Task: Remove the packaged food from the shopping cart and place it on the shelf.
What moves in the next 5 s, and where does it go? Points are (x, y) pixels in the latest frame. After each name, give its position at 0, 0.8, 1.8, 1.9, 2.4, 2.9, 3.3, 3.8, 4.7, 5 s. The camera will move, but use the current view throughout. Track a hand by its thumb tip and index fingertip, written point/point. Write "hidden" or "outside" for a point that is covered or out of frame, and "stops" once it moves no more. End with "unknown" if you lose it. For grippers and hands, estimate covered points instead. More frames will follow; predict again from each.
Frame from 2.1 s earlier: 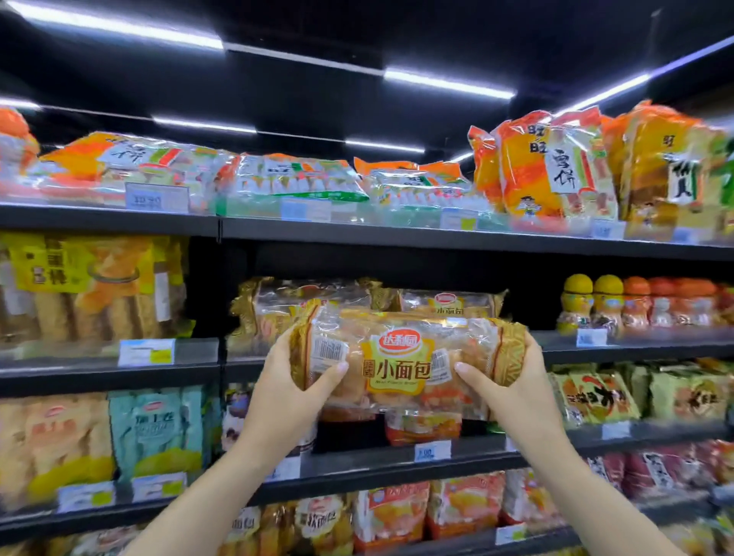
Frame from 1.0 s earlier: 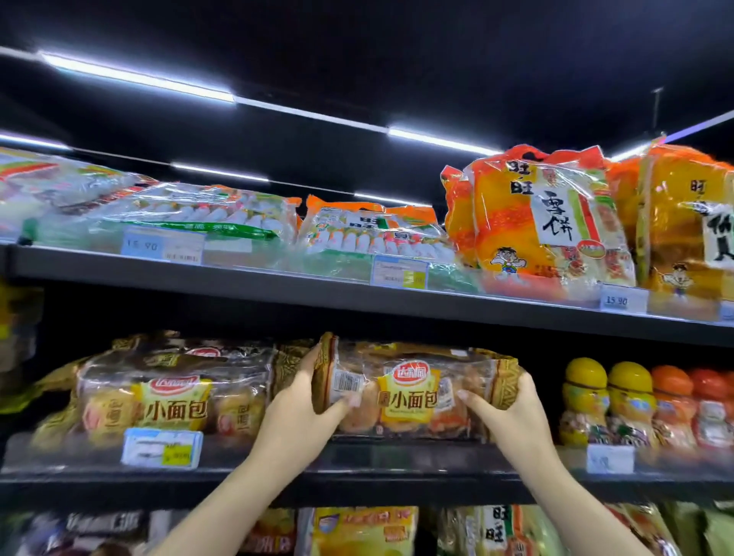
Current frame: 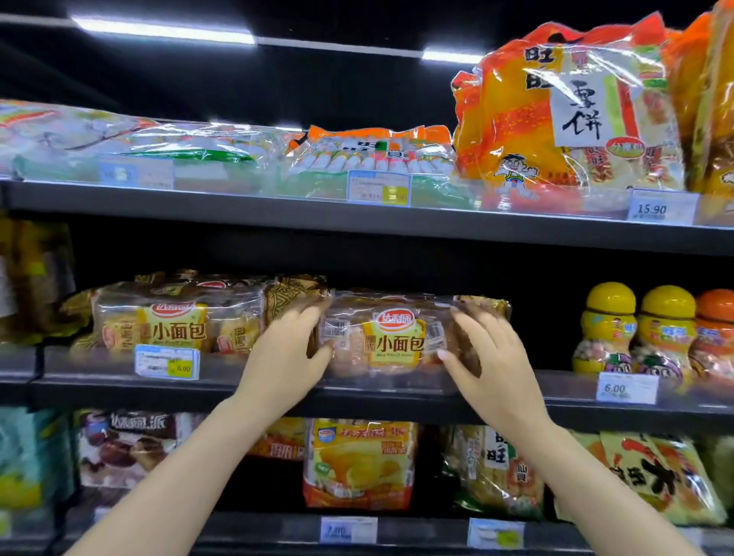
left hand: (337, 338)/(327, 292) (328, 498)/(311, 439) (319, 460)/(300, 439) (319, 463)/(303, 448) (391, 535)/(368, 466) (497, 482)/(460, 422) (492, 486)/(459, 420) (472, 483)/(464, 418) (594, 518)/(568, 470) (624, 509)/(603, 471)
right hand: (440, 351)/(453, 311) (397, 489)/(422, 441) (390, 490)/(411, 449) (389, 492)/(410, 451) outside/(496, 523) (560, 486)/(566, 482) (523, 491)/(529, 430) (539, 495)/(526, 430) (675, 548)/(660, 507) (706, 521)/(710, 522)

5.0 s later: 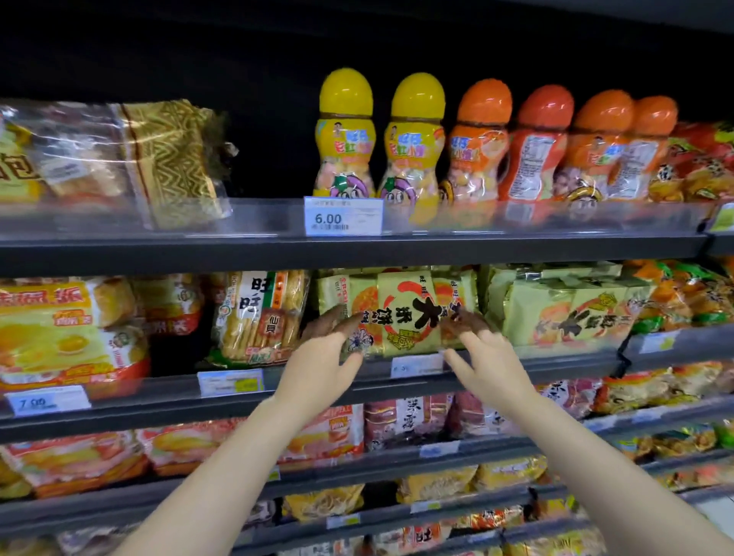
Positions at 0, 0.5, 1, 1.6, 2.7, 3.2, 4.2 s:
light green rice cracker pack: (399, 312) (399, 311) (393, 311) (376, 311) (392, 306) (401, 308) (401, 308)
left hand: (365, 346)/(362, 314) (353, 337)/(358, 286) (341, 332)/(349, 295) (449, 314)/(453, 265) (392, 345)/(380, 319) (262, 365)/(246, 365) (209, 374)/(220, 340)
right hand: (445, 347)/(457, 347) (448, 345)/(446, 351) (445, 343)/(425, 333) (561, 334)/(587, 300) (434, 350)/(421, 326) (357, 360)/(345, 335) (236, 379)/(260, 346)

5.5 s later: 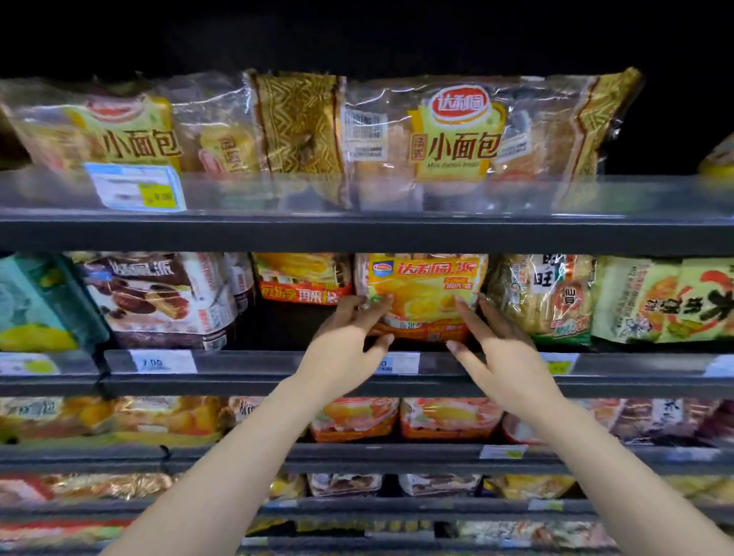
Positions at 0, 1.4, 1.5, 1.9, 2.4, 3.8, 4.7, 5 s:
brown and white chocolate pie bag: (155, 298) (166, 294) (165, 296) (172, 298) stops
left hand: (391, 330)/(390, 289) (133, 324)/(83, 270) (136, 323)/(81, 265) (129, 328)/(75, 271) (40, 360)/(10, 308) outside outside outside
right hand: (448, 340)/(456, 291) (168, 325)/(175, 264) (166, 321)/(175, 261) (185, 321)/(188, 266) (144, 345)/(158, 286) (62, 327)/(96, 288) outside outside

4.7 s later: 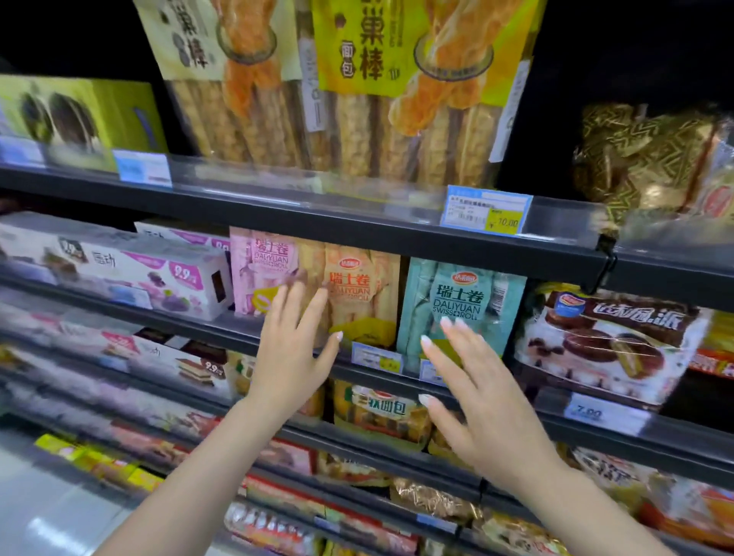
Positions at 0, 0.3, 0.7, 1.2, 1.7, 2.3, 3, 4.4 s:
left hand: (336, 331)/(321, 298) (316, 322)/(311, 299) (310, 314)/(306, 300) (319, 312)/(315, 251) (260, 310)/(252, 247) (201, 271)/(203, 232) (205, 115)/(155, 24) (206, 111)/(176, 49)
right hand: (423, 392)/(423, 336) (343, 339)/(358, 290) (339, 329)/(360, 301) (358, 341)/(372, 329) (246, 322)/(270, 296) (214, 300)/(232, 252) (211, 133)/(228, 64) (232, 136)/(250, 73)

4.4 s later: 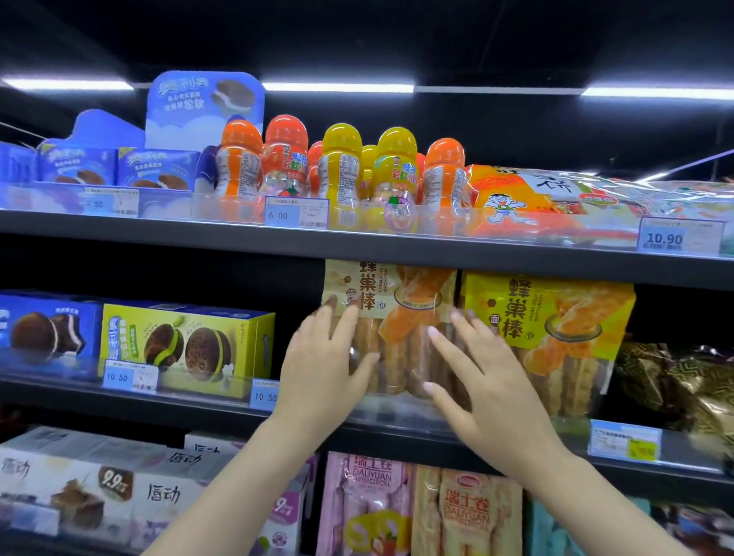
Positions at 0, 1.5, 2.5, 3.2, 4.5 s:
left hand: (374, 353)/(352, 306) (568, 377)/(544, 318) outside outside outside/(185, 538)
right hand: (426, 384)/(430, 332) (676, 418)/(657, 358) outside outside outside/(294, 522)

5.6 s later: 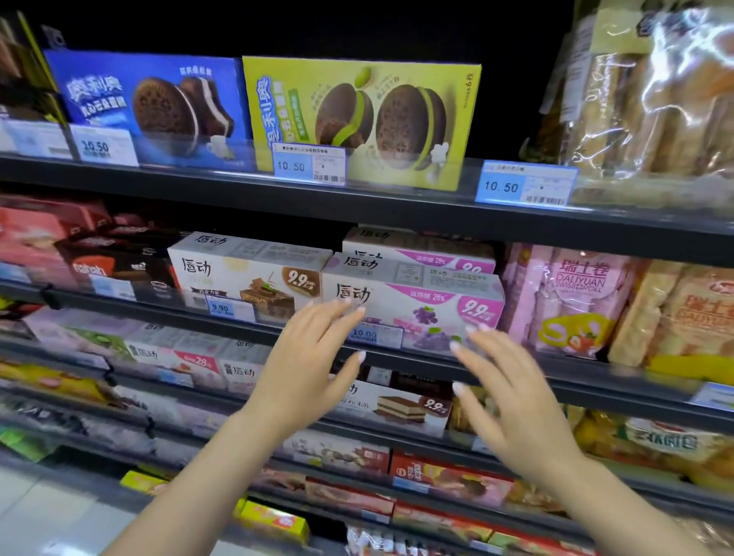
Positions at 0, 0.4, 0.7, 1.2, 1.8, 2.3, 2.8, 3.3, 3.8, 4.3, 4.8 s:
left hand: (359, 350)/(358, 311) (343, 407)/(341, 368) (349, 407)/(340, 390) (329, 416)/(327, 394) (337, 423)/(338, 386) (420, 431)/(428, 382) (526, 492)/(530, 438) (497, 451)/(503, 402) (484, 446)/(489, 406) (594, 501)/(617, 451) outside
right hand: (456, 382)/(451, 342) (430, 434)/(426, 390) (419, 435)/(420, 394) (418, 437)/(421, 396) (419, 442)/(416, 395) (509, 476)/(498, 423) (612, 534)/(595, 469) (552, 464)/(552, 412) (535, 460)/(539, 416) (686, 543)/(689, 482) outside

